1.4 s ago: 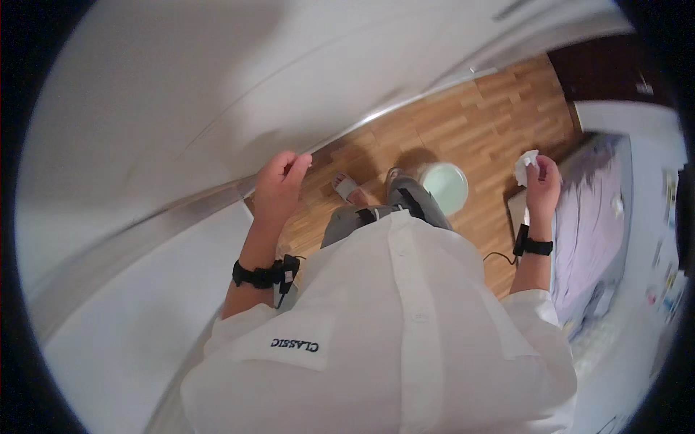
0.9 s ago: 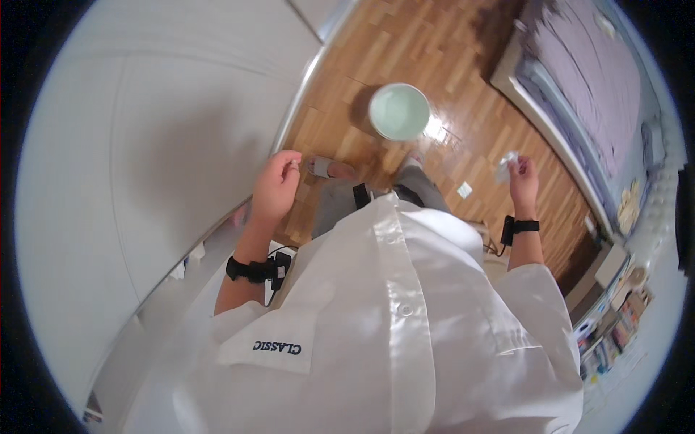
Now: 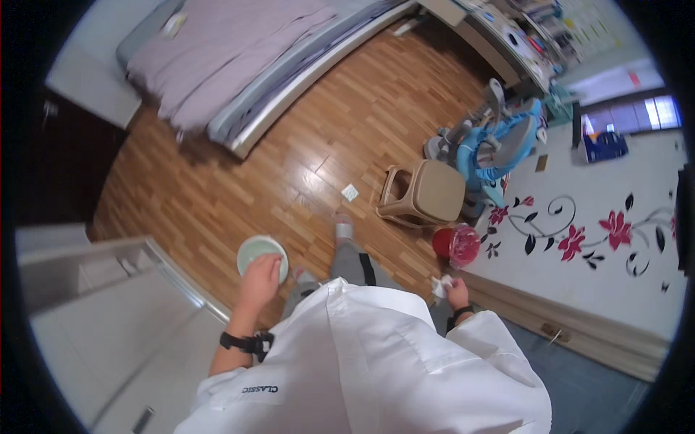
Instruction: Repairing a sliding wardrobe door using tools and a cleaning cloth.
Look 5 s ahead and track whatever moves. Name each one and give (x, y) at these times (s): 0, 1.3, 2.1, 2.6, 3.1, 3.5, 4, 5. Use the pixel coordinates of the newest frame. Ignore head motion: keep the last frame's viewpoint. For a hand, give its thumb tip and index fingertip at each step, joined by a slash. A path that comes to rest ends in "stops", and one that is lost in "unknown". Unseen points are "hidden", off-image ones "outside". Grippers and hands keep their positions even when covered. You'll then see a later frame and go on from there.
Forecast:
crumpled white wipe: (441, 286) (426, 310) (464, 52) (395, 22) (465, 2) (480, 11) hidden hidden
left hand: (277, 261)/(278, 260) (511, 248)/(507, 247) (459, 52)/(461, 53) (391, 20)/(395, 22) (469, 4)/(465, 4) (482, 14)/(481, 14) (495, 15)/(492, 16) (496, 22)/(493, 21)
right hand: (445, 283)/(449, 280) (431, 313)/(432, 316) (476, 59)/(474, 60) (517, 42)/(513, 44) (526, 60)/(524, 61) (540, 71)/(538, 72) (536, 66)/(536, 67) (534, 65)/(534, 66)

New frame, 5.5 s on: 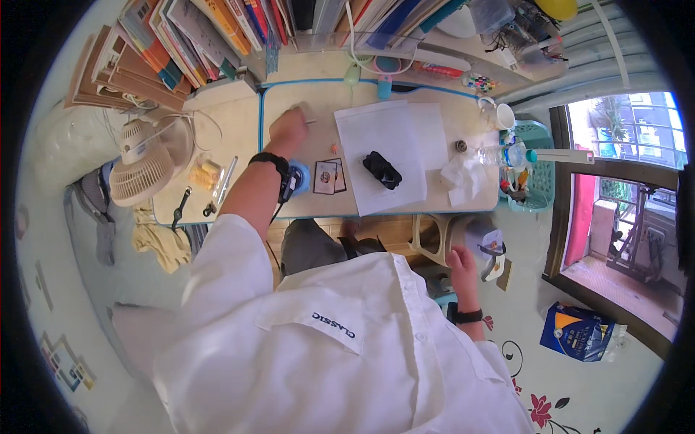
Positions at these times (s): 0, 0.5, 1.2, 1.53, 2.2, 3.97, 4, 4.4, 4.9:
crumpled white wipe: hidden hidden (227, 264) (218, 345) hidden hidden hidden hidden hidden
small metal blade: (309, 122) (310, 116) (214, 282) (207, 368) hidden outside stops
left hand: (303, 124)/(299, 118) (311, 126)/(306, 125) (243, 258)/(237, 259) (227, 341)/(222, 342) (227, 418)/(217, 420) outside outside outside outside
right hand: (452, 254)/(451, 250) (431, 243)/(432, 239) (252, 222)/(243, 250) (206, 322)/(217, 326) (198, 409)/(216, 411) outside outside outside outside

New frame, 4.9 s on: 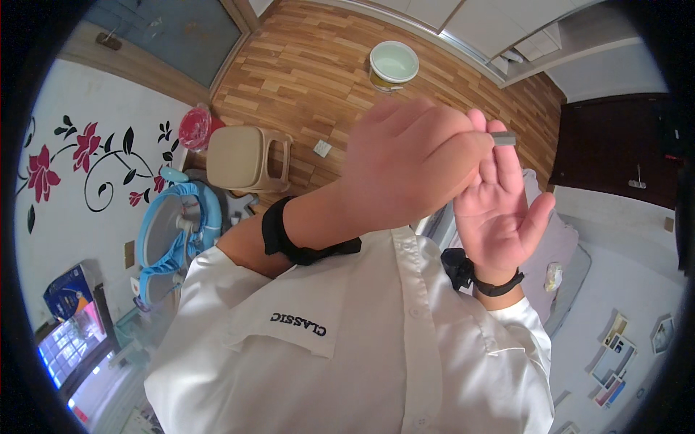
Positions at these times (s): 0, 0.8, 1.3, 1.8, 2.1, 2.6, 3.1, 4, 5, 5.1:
crumpled white wipe: hidden (412, 123) (417, 117) (423, 111) (443, 136) (414, 123) (368, 72) hidden hidden hidden
small metal blade: (501, 139) (454, 100) (456, 95) (457, 91) (479, 120) (452, 103) (432, 29) outside hidden hidden
left hand: (461, 152)/(480, 144) (426, 115)/(429, 104) (444, 164)/(451, 153) (432, 107)/(434, 95) (452, 130)/(453, 120) (437, 122)/(433, 106) (384, 64)/(376, 57) outside outside unknown
right hand: (560, 196)/(493, 122) (553, 168)/(462, 106) (561, 152)/(462, 87) (554, 155)/(455, 96) (559, 166)/(462, 102) (541, 151)/(450, 98) (465, 110)/(439, 75) outside unknown

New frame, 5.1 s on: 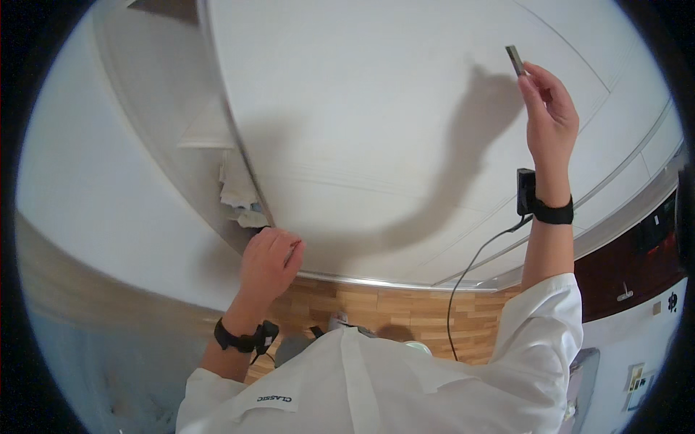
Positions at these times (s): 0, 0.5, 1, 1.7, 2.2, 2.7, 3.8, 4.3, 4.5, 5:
crumpled white wipe: hidden hidden (281, 193) (301, 173) (318, 170) (319, 170) (322, 169) stops
small metal blade: (516, 62) (519, 58) (472, 90) (470, 81) (498, 84) (501, 87) (510, 73) (518, 65) (520, 68) (511, 80)
left hand: (299, 246)/(296, 243) (315, 182)/(318, 179) (286, 212)/(289, 214) (303, 191)/(309, 191) (321, 188)/(326, 187) (325, 189)/(329, 188) stops
right hand: (525, 81)/(527, 68) (513, 74)/(522, 62) (484, 94)/(491, 79) (468, 95)/(480, 92) (490, 96)/(505, 98) (497, 93)/(507, 90) (509, 76)/(516, 75) (517, 67)/(525, 66) (518, 73)/(526, 72) (504, 86)/(515, 84)

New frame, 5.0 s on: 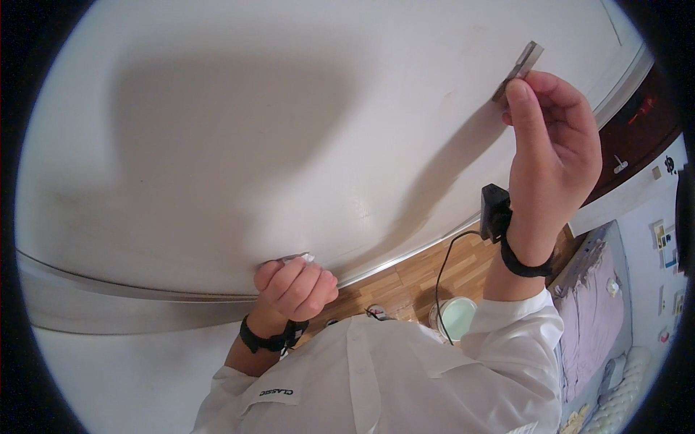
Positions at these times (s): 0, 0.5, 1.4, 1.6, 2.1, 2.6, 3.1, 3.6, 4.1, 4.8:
crumpled white wipe: (304, 257) (302, 255) (303, 255) (303, 256) (304, 256) (305, 255) (305, 255) (305, 253) (327, 223) (414, 116)
small metal blade: (519, 71) (520, 57) (524, 52) (520, 58) (518, 64) (524, 54) (527, 51) (525, 53) (541, 137) (525, 175)
left hand: (321, 279)/(328, 278) (322, 278)/(328, 277) (321, 279)/(327, 276) (322, 278)/(327, 275) (326, 278)/(328, 278) (323, 277)/(327, 277) (325, 278)/(329, 278) (325, 276)/(328, 275) (323, 258)/(325, 257) (417, 103)/(494, 56)
right hand: (514, 86)/(524, 74) (523, 68)/(526, 55) (527, 64)/(531, 50) (521, 70)/(525, 57) (520, 74)/(524, 64) (527, 62)/(532, 51) (525, 62)/(537, 53) (522, 72)/(535, 58) (533, 148)/(547, 126) (510, 176)/(519, 169)

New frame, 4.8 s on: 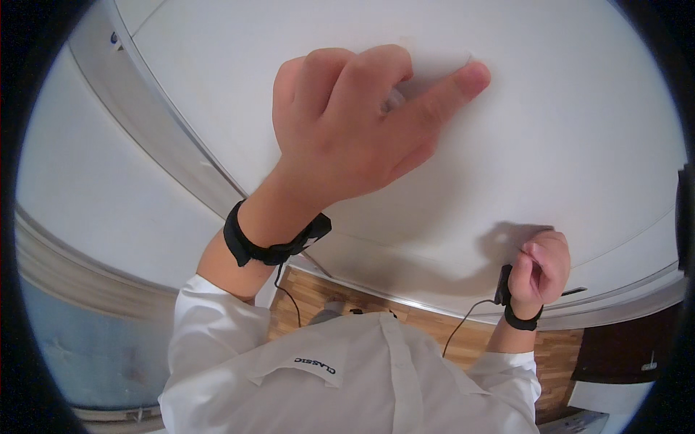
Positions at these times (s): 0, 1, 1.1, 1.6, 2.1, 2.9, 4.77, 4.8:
crumpled white wipe: (393, 101) (399, 86) (400, 88) (401, 92) hidden hidden hidden hidden
small metal blade: (532, 256) (538, 238) (539, 236) (535, 234) (538, 236) (537, 245) stops
left hand: (415, 103)/(467, 75) (393, 82)/(462, 55) (392, 86)/(462, 59) (391, 89)/(443, 70) (424, 89)/(462, 52) (425, 98)/(462, 66) (414, 100)/(455, 77) (415, 96)/(459, 71)
right hand: (519, 249)/(528, 245) (536, 238)/(543, 231) (536, 237)/(544, 230) (530, 236)/(539, 228) (532, 236)/(542, 230) (533, 241)/(541, 236) (535, 247)/(545, 238) unknown

